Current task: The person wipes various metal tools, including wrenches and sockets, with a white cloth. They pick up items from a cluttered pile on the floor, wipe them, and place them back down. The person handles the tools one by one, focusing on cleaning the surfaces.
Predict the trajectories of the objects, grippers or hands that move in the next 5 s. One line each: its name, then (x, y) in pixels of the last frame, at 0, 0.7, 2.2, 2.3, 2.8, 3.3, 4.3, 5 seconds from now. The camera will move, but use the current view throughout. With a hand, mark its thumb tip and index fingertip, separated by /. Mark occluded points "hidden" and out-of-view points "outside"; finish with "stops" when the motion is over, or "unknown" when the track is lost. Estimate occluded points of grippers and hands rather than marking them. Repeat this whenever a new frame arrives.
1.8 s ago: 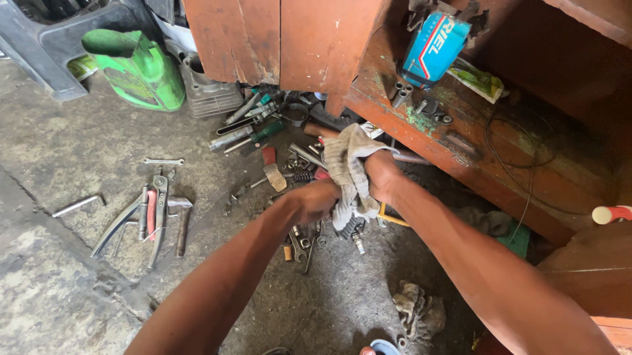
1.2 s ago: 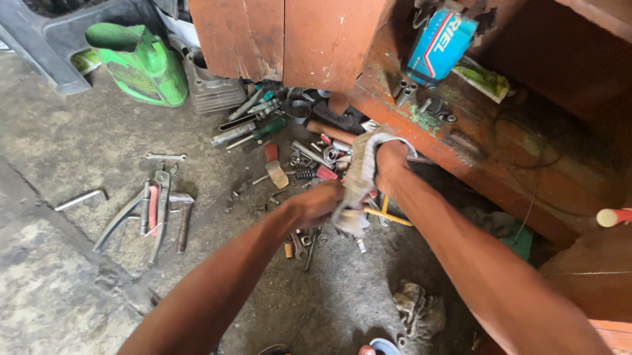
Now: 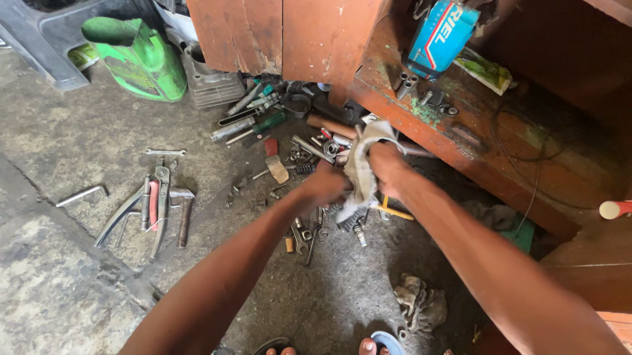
white cloth: (361, 170) (347, 164) (384, 168) (383, 171) (364, 164) (366, 170) (370, 181) (342, 180)
long metal socket tube: hidden (313, 147) hidden (152, 176) (197, 174) (144, 223) stops
steel open-ended wrench: (297, 237) (297, 237) (297, 237) (297, 237) (297, 237) (297, 237) (283, 225) hidden
left hand: (350, 183)/(354, 187) (312, 136)/(325, 146) (169, 177)/(175, 158) (148, 187)/(156, 166) (213, 177)/(210, 174) (268, 206)/(272, 202) (266, 210)/(271, 207) (294, 148)/(290, 149)
right hand: (364, 147)/(349, 149) (344, 152)/(332, 147) (370, 146)/(367, 148) (368, 148)/(365, 148) (362, 147)/(354, 148) (364, 152)/(359, 155) (359, 166)/(356, 167) (342, 169)/(332, 166)

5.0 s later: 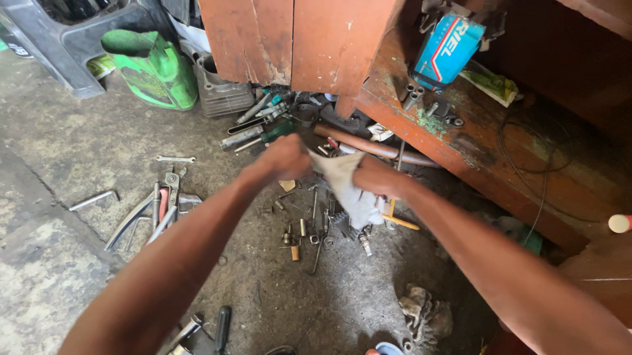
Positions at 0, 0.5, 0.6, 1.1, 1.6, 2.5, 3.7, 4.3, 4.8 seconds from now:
white cloth: (352, 189) (345, 177) (352, 177) (347, 195) (377, 185) (353, 175) (349, 176) (341, 170) (350, 186)
steel open-ended wrench: hidden hidden hidden hidden hidden (329, 159) hidden (308, 146) (296, 151)
left hand: (305, 158)/(300, 159) (309, 136)/(304, 133) (304, 139)/(300, 137) (324, 149)/(321, 147) (252, 128)/(250, 130) (334, 140)/(331, 163) (339, 145)/(338, 163) (328, 138)/(333, 143) (318, 151)/(327, 164)
right hand: (351, 178)/(341, 175) (358, 164)/(347, 153) (367, 167)/(348, 153) (349, 178)/(337, 166) (392, 166)/(383, 158) (352, 148)/(347, 160) (349, 146)/(348, 160) (341, 149)/(334, 150) (366, 175)/(341, 165)

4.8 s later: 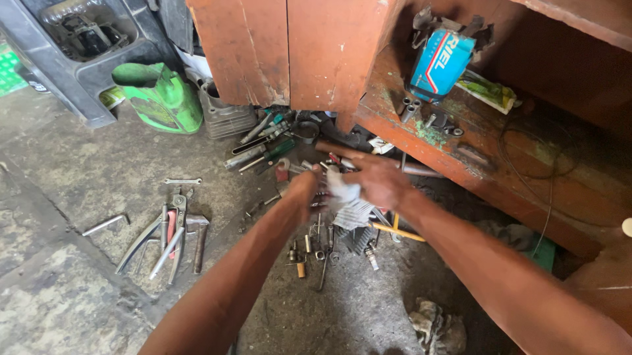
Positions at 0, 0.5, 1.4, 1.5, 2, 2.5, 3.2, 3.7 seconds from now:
white cloth: (350, 201) (359, 184) (382, 192) (371, 196) (357, 202) (356, 200) (384, 224) (395, 211)
steel open-ended wrench: (294, 169) (330, 166) (326, 176) (333, 174) (339, 180) (344, 173) (333, 207) (223, 192)
left hand: (317, 167)/(326, 179) (335, 185)/(337, 194) (323, 189)/(321, 198) (328, 184)/(332, 201) (335, 168)/(336, 189) (342, 170)/(341, 184) (322, 207)/(321, 202) (221, 201)/(224, 190)
right hand: (365, 190)/(339, 180) (359, 138)/(351, 145) (379, 150)/(375, 150) (355, 160)/(351, 157) (336, 163)/(335, 160) (352, 153)/(347, 158) (352, 215)/(355, 222) (363, 187)/(371, 186)

